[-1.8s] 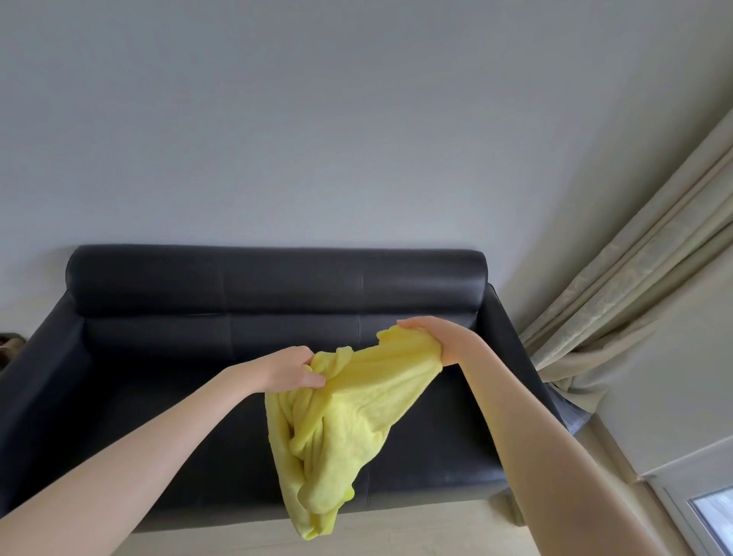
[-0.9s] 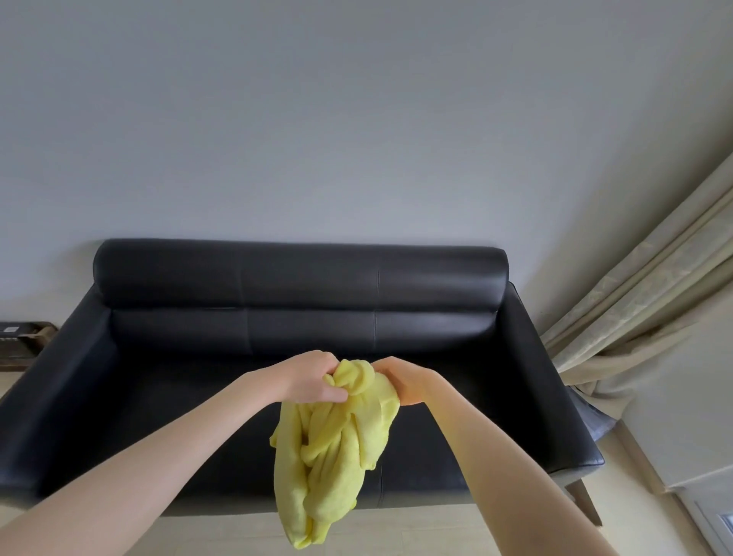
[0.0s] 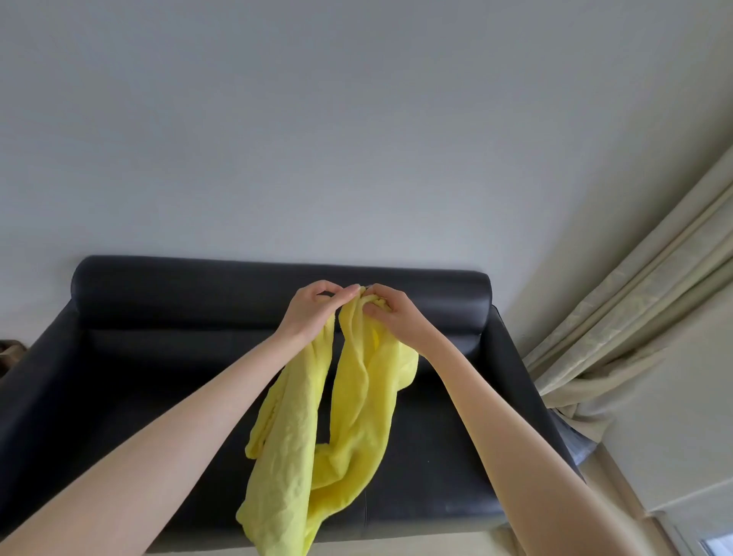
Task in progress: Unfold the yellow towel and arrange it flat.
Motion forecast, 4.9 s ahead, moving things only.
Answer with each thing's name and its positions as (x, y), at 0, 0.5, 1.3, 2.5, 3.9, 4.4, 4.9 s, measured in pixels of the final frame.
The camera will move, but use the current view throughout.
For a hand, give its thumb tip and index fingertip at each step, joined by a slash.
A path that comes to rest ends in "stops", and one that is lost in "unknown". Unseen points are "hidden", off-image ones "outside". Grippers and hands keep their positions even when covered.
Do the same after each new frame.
yellow towel: (341, 447) (348, 412) (369, 405) (366, 432) (332, 416) (352, 430) (317, 406)
left hand: (358, 287)/(353, 297) (375, 319)/(367, 310) (373, 276)/(375, 284) (330, 352)/(333, 303) (366, 338)/(361, 334) (385, 338)/(384, 340) (297, 285)/(300, 288)
right hand: (365, 304)/(359, 304) (372, 306)/(368, 309) (406, 329)/(398, 333) (430, 274)/(431, 275) (359, 315)/(359, 322) (388, 396)/(390, 379) (391, 439)/(388, 423)

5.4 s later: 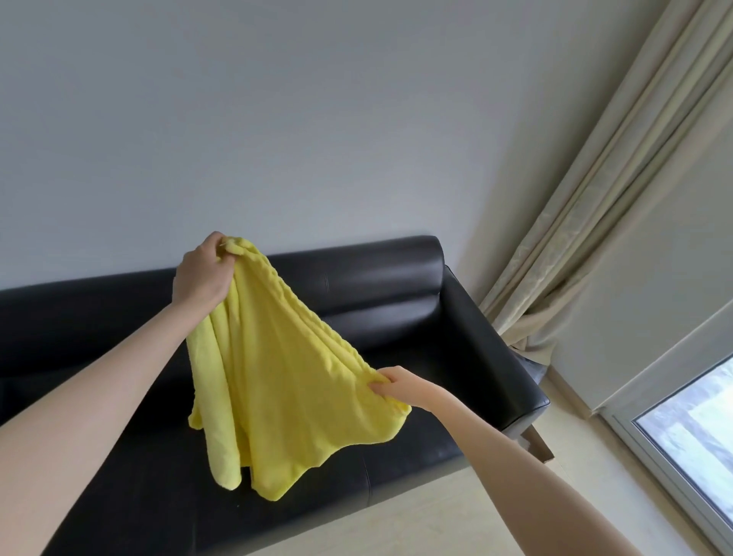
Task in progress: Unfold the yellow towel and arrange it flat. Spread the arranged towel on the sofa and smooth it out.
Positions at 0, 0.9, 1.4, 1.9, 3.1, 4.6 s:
yellow towel: (281, 378) (276, 382) (194, 373) (336, 388) (426, 399) (421, 398)
left hand: (228, 247)/(232, 250) (171, 274)/(171, 276) (101, 226)/(102, 222) (331, 283)/(332, 286) (430, 335)/(429, 336) (440, 347)/(438, 345)
right hand: (372, 387)/(370, 393) (405, 344)/(387, 346) (323, 368)/(329, 372) (438, 398)/(442, 397) (486, 423)/(487, 430) (476, 412)/(481, 404)

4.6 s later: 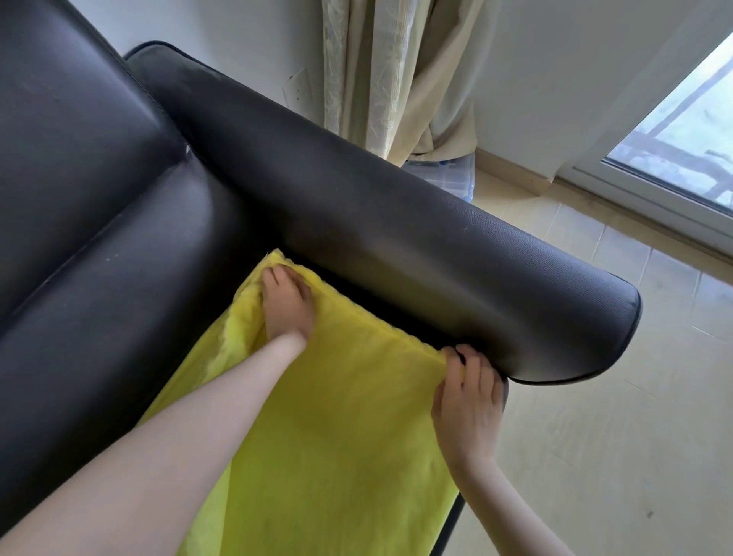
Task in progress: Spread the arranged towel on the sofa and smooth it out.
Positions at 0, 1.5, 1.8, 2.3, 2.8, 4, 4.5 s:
yellow towel: (326, 459) (266, 528) (240, 549) outside outside hidden hidden
left hand: (298, 282)/(292, 277) (254, 355)/(213, 346) (215, 384)/(201, 383) (239, 492)/(216, 469) outside unknown
right hand: (454, 385)/(453, 357) (340, 407)/(327, 368) (259, 365)/(274, 383) (205, 319)/(264, 335) (248, 350)/(259, 351) unknown

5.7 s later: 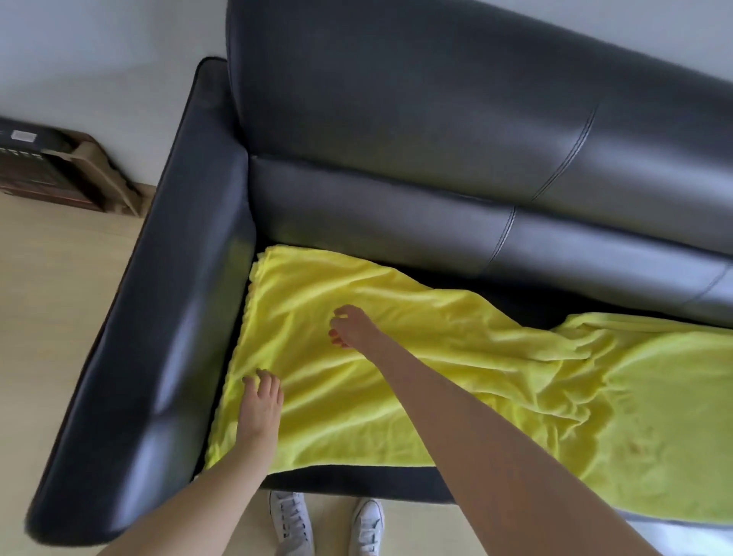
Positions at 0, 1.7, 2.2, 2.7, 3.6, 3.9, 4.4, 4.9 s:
yellow towel: (515, 384) (490, 407) (487, 412) (461, 424) (504, 424) (504, 424) (529, 409) (524, 410)
left hand: (264, 405)/(280, 368) (349, 506)/(350, 498) (272, 466)/(265, 471) (241, 492)/(224, 489) (352, 400)/(349, 371) (446, 346)/(457, 326) (460, 298)/(463, 295) (459, 333)/(447, 324)
right hand: (334, 324)/(333, 315) (545, 531)/(545, 528) (432, 488)/(430, 465) (332, 489)/(321, 455) (394, 420)/(391, 394) (503, 357)/(493, 338) (573, 336)/(552, 310) (579, 345)/(566, 332)

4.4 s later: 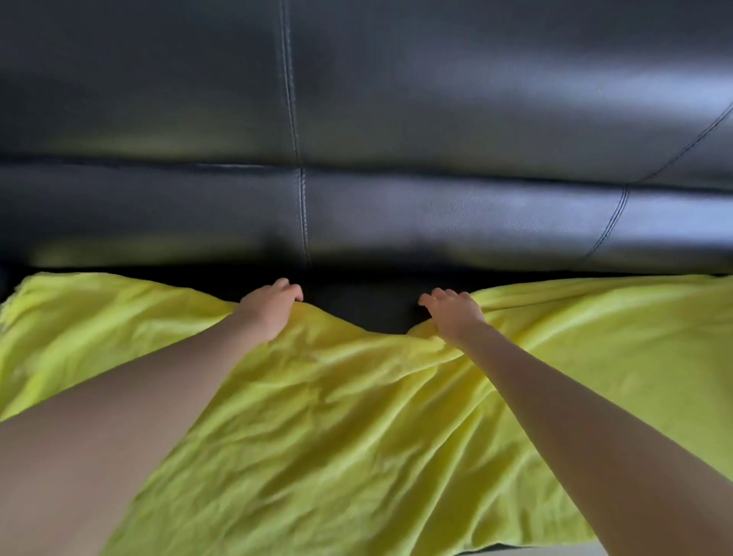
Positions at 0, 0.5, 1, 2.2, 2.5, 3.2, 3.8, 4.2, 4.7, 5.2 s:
yellow towel: (384, 430) (379, 432) (369, 412) (356, 412) (356, 411) (353, 410) (331, 384) (326, 383) (286, 419) (280, 414)
left hand: (286, 299)/(299, 293) (279, 347)/(278, 335) (266, 295)/(262, 286) (267, 323)/(259, 281) (281, 323)/(297, 281) (181, 295)/(189, 282) (130, 314)/(140, 293) (103, 314)/(98, 278) (117, 332)/(120, 316) (111, 288)/(106, 275)
right hand: (446, 321)/(421, 291) (454, 333)/(443, 316) (465, 289)/(459, 275) (407, 308)/(411, 317) (411, 312)/(401, 282) (396, 291)/(402, 280) (212, 316)/(203, 290) (200, 318)/(186, 277) (198, 333)/(210, 316) (200, 322)/(223, 309)

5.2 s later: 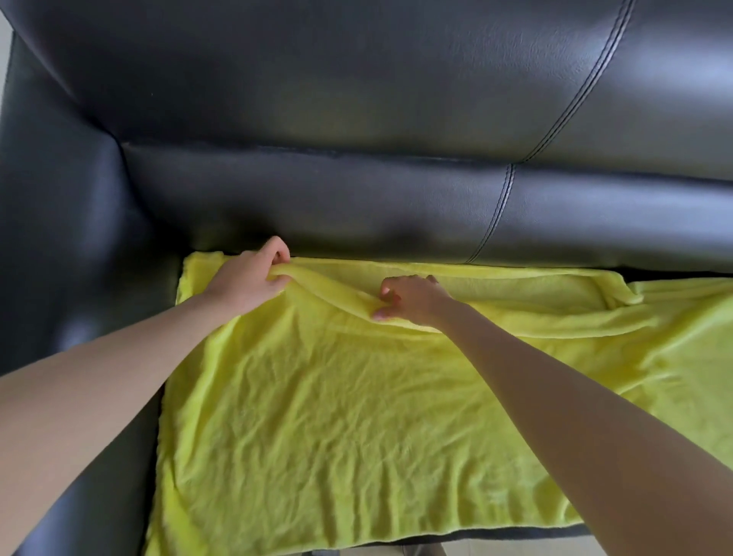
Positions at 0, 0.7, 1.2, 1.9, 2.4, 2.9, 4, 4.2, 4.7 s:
yellow towel: (475, 407) (461, 413) (457, 415) (506, 394) (525, 397) (557, 399) stops
left hand: (289, 276)/(284, 263) (248, 282)/(238, 266) (231, 295)/(203, 269) (410, 314)/(403, 282) (510, 299)/(534, 274) (583, 311)/(585, 279) (578, 315)/(566, 304) (553, 321)/(534, 295) (566, 306)/(531, 314)
right hand: (372, 312)/(383, 299) (389, 298)/(394, 261) (381, 312)/(385, 272) (497, 283)/(489, 267) (607, 303)/(601, 297) (662, 313)/(651, 282) (637, 319)/(626, 304) (647, 310)/(646, 298) (635, 295)/(627, 308)

